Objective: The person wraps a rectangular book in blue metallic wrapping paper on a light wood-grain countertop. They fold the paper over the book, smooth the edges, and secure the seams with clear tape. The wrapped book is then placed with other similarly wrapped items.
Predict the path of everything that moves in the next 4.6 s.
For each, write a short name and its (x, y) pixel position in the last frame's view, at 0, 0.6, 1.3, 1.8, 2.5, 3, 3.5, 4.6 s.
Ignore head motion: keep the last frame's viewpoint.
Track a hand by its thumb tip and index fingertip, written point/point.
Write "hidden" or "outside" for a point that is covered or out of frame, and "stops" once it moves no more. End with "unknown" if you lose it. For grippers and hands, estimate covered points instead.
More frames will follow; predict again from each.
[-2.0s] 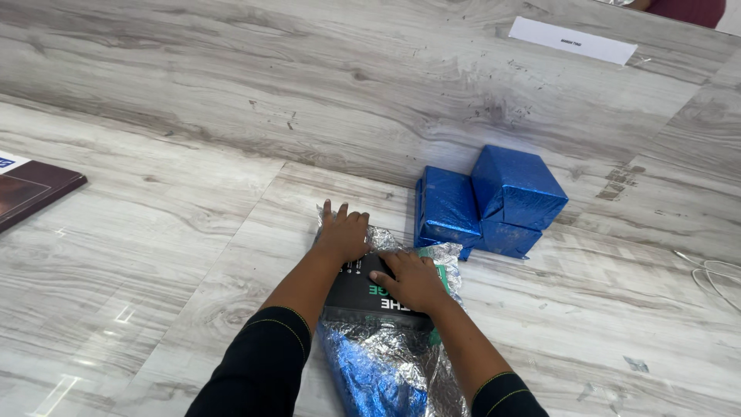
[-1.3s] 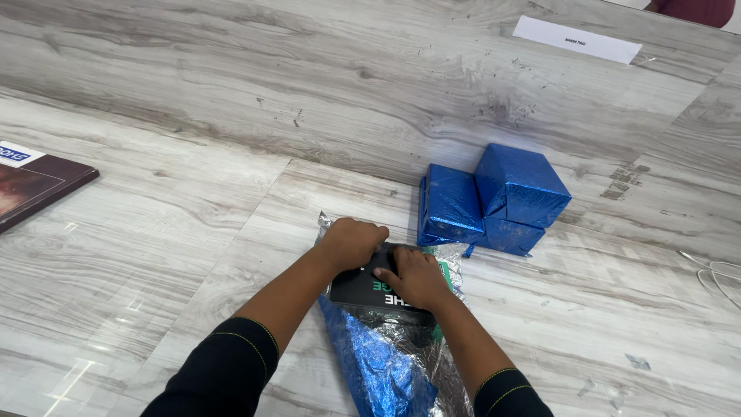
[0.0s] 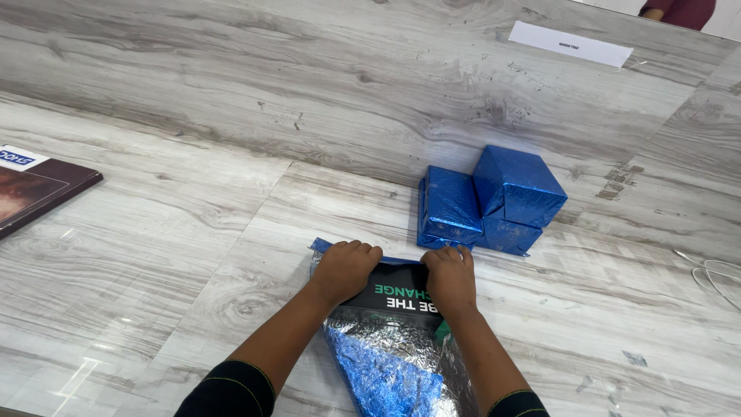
blue metallic wrapping paper sheet: (391, 337) (394, 342) (396, 343) (398, 343) (405, 348) (410, 353) stops
left hand: (366, 260)/(369, 260) (392, 319)/(368, 274) (393, 326)/(382, 271) (394, 326)/(382, 272) (393, 318)/(383, 271) (383, 306)/(384, 265) (395, 314)/(383, 266) (392, 311)/(379, 265)
right hand: (434, 263)/(426, 262) (436, 267)/(426, 264) (437, 269)/(427, 266) (438, 273)/(430, 270) (413, 324)/(428, 267) (379, 397)/(372, 326) outside/(363, 354) (406, 416)/(388, 341)

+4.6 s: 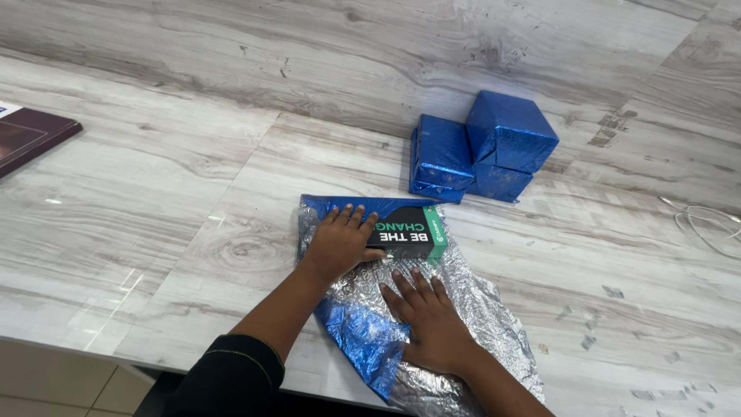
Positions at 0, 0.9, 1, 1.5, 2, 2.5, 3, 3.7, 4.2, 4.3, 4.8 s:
blue metallic wrapping paper sheet: (403, 292) (403, 284) (402, 284) (400, 280) (402, 278) (403, 277) (395, 273) (407, 215) (390, 224) (388, 228) (397, 253)
left hand: (385, 253)/(372, 210) (387, 249)/(374, 207) (387, 249)/(373, 207) (388, 250)/(372, 208) (389, 250)/(374, 209) (389, 250)/(374, 209) (389, 250)/(374, 209) (355, 226)/(371, 213) (355, 232)/(361, 217) (353, 232)/(362, 216) (353, 258)/(357, 250)
right hand: (399, 347)/(382, 280) (404, 368)/(385, 301) (402, 359)/(385, 310) (384, 359)/(379, 339) (414, 358)/(409, 341) (450, 345)/(445, 331) (497, 307)/(489, 295) (437, 135)/(430, 132) (395, 176)/(390, 173) (392, 188)/(391, 181) (416, 193)/(412, 195)

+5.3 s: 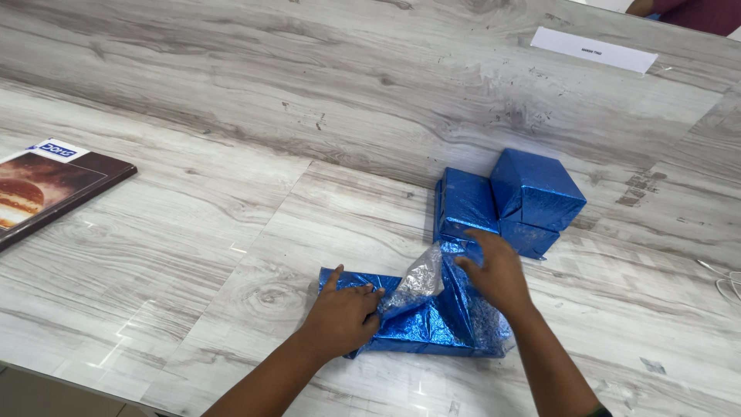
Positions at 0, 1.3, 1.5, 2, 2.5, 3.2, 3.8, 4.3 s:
blue metallic wrapping paper sheet: (418, 310) (425, 310) (424, 312) (418, 312) (414, 305) (409, 300) stops
left hand: (376, 319)/(380, 294) (370, 308)/(372, 302) (374, 306)/(374, 298) (373, 312)/(369, 302) (358, 282)/(353, 292) (323, 256)/(316, 250) (413, 318)/(392, 270) (406, 313)/(394, 270)
right hand: (458, 262)/(469, 234) (495, 343)/(499, 337) (440, 373)/(437, 332) (414, 319)/(419, 296) (404, 295)/(411, 271) (405, 296)/(410, 266) (406, 292)/(410, 263) (404, 306)/(402, 273)

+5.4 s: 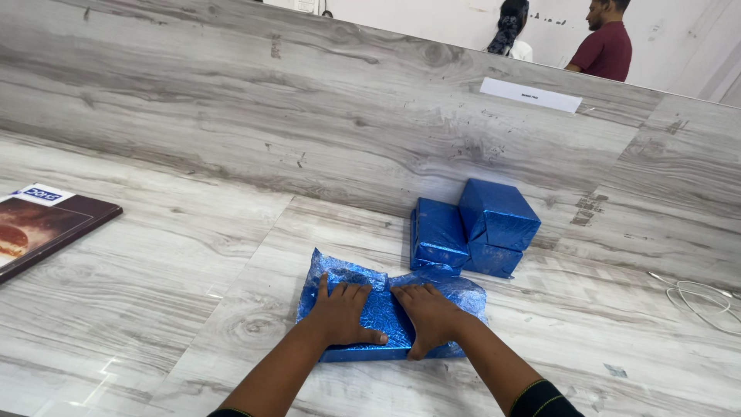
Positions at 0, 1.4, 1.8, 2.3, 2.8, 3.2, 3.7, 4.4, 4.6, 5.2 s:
blue metallic wrapping paper sheet: (390, 315) (403, 328) (404, 328) (402, 326) (404, 329) (406, 333) (409, 337) (393, 317) (394, 316) (394, 309)
left hand: (386, 345)/(366, 285) (388, 324)/(374, 292) (383, 333)/(364, 296) (261, 291)/(246, 293) (414, 349)/(399, 308) (414, 348)/(399, 313) (398, 333)/(396, 324) (384, 338)/(391, 319) (395, 358)/(392, 324) (391, 329)/(371, 286)
right hand: (414, 361)/(394, 286) (405, 327)/(426, 296) (408, 332)/(426, 296) (406, 330)/(427, 298) (409, 331)/(426, 298) (410, 340)/(428, 306) (404, 355)/(426, 319) (400, 354)/(410, 323) (402, 354)/(410, 325) (403, 332)/(413, 314)

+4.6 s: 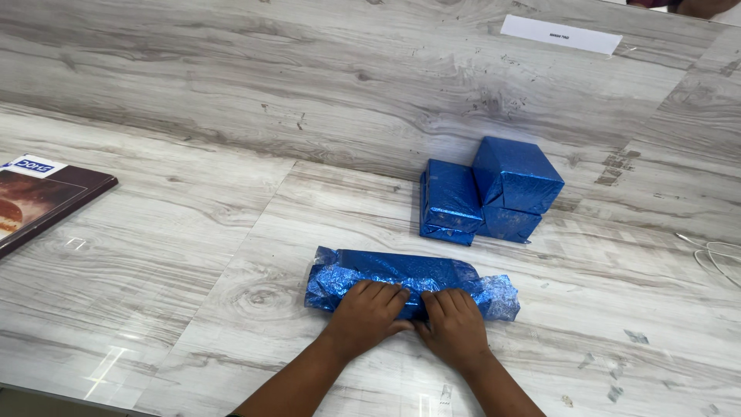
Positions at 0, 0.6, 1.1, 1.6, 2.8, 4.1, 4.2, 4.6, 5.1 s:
left hand: (408, 328)/(404, 293) (404, 299)/(382, 255) (374, 304)/(375, 279) (376, 293)/(372, 275) (367, 263)/(374, 254) (415, 324)/(411, 289) (415, 324)/(411, 289) (419, 328)/(418, 289) (425, 335)/(422, 289)
right hand: (415, 323)/(424, 294) (416, 301)/(427, 283) (418, 316)/(415, 274) (418, 298)/(429, 287) (427, 287)/(440, 282) (467, 287)/(489, 296) (477, 284)/(499, 296) (616, 304)/(626, 307) outside

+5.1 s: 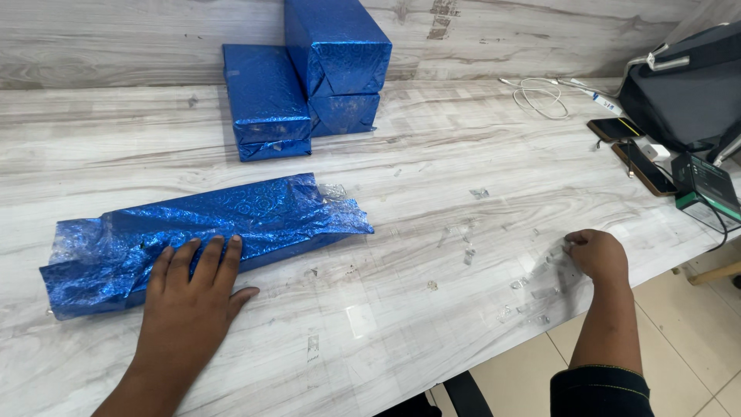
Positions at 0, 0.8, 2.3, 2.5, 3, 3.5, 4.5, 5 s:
piece of clear tape: (564, 247) (561, 256) (554, 251) (569, 248) (376, 213) (227, 223) hidden hidden
left hand: (257, 293)/(237, 241) (258, 295)/(237, 242) (259, 290)/(238, 237) (260, 290)/(239, 236) (254, 291)/(227, 239) (237, 301)/(209, 246) (247, 293)/(219, 239) (252, 288)/(222, 234)
right hand: (567, 248)/(571, 242) (564, 266)/(553, 250) (553, 251)/(562, 255) (567, 244)/(571, 249) (386, 200)/(382, 207) (226, 221)/(231, 218) (237, 257)/(231, 228) (246, 228)/(241, 218)

